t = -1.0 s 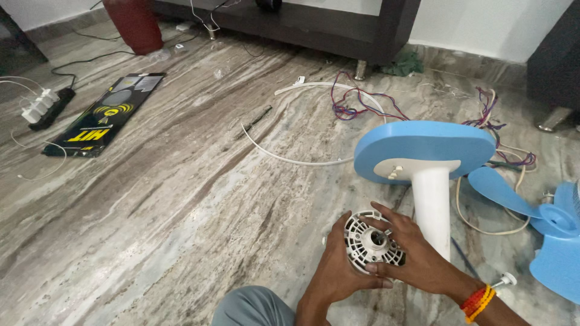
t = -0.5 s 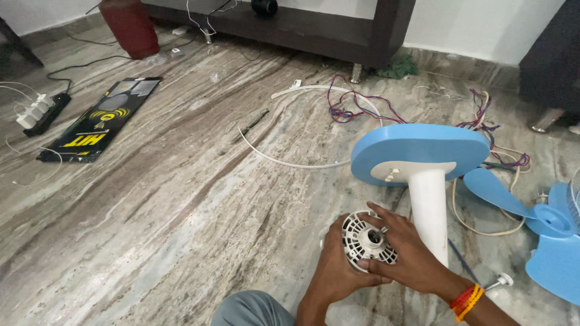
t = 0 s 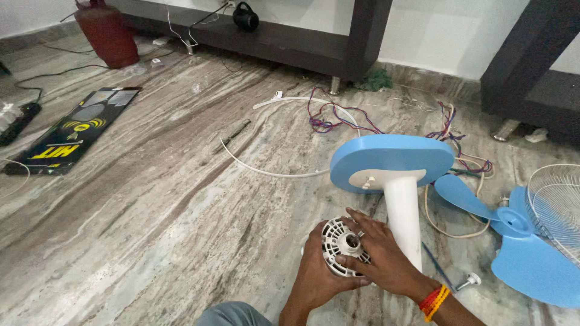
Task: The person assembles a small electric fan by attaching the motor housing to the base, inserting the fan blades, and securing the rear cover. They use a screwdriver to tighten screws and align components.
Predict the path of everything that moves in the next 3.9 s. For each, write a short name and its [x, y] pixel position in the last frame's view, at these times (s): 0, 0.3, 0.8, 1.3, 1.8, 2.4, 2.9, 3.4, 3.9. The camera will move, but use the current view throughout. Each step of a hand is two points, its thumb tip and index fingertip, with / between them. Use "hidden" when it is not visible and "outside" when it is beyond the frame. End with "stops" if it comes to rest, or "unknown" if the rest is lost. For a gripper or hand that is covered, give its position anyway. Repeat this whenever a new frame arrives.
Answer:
right hand: [340, 260]/[344, 219] [353, 250]/[348, 229] [361, 241]/[364, 229] [357, 237]/[365, 236] [362, 236]/[367, 235] [366, 237]/[366, 233] [368, 240]/[364, 233] [360, 237]/[367, 237] [359, 239]/[367, 238]

